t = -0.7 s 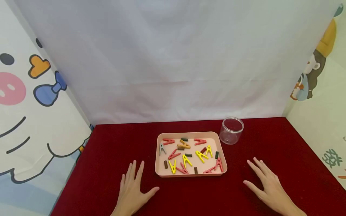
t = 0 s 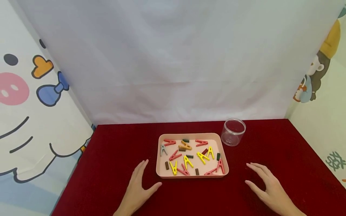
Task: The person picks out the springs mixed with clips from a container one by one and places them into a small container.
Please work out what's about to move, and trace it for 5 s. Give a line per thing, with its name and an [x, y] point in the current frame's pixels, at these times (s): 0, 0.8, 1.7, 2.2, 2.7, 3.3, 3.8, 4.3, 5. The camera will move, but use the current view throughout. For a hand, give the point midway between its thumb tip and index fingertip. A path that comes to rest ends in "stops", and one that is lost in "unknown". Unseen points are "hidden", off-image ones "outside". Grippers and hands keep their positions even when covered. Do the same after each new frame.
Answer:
left hand: [154, 167] [158, 162] [162, 160] stops
right hand: [239, 169] [232, 165] [222, 161] [215, 161] [209, 162] [203, 162] [199, 162] [197, 163] [193, 166]

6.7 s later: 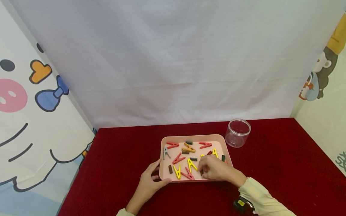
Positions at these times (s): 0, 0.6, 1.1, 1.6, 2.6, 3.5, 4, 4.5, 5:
brown spring: [202, 173] [202, 172] [204, 170] [205, 169] [210, 165] [214, 162] [217, 159] [221, 155] [223, 151]
right hand: [197, 170] [198, 168] [200, 167] [201, 166] [206, 162] [210, 159] [212, 156] [215, 153] [218, 150]

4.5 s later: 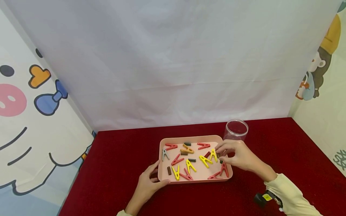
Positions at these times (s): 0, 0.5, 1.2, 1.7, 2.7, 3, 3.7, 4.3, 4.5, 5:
brown spring: [218, 155] [221, 152] [225, 146] [228, 141] [234, 133] [236, 131] [238, 130] [228, 143] stops
right hand: [213, 154] [215, 150] [220, 144] [223, 140] [228, 132] [230, 130] [231, 129] stops

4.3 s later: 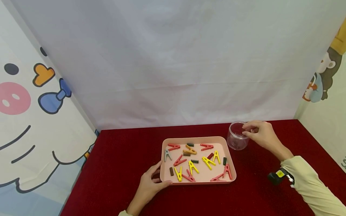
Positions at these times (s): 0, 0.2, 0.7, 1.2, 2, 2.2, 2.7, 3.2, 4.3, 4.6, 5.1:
right hand: [236, 129] [236, 129] [235, 128] [233, 130] [227, 136] [226, 138] [221, 142] [219, 145] [218, 152] [217, 153] [216, 158]

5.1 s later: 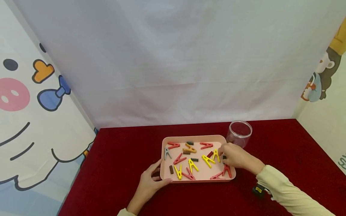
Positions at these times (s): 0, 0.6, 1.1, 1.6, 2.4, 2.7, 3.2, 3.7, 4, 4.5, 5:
dark green spring: [224, 158] [224, 158] [224, 158] [225, 155] [229, 148] [231, 145] [242, 138] [247, 134] [247, 132] [248, 130] [247, 129]
right hand: [215, 157] [216, 159] [217, 158] [218, 154] [224, 146] [228, 143] [239, 137] [243, 132] [243, 130] [244, 128] [241, 127]

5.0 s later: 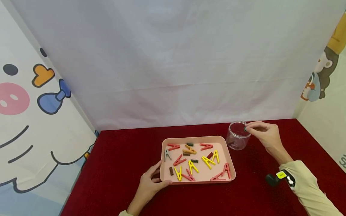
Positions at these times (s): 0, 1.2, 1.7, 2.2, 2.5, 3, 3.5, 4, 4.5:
dark green spring: [246, 129] [233, 147] [233, 147] [233, 147] [233, 147] [233, 147] hidden hidden hidden
right hand: [240, 128] [237, 128] [232, 127] [226, 130] [223, 132] [220, 136] [217, 138] [213, 140] [210, 142]

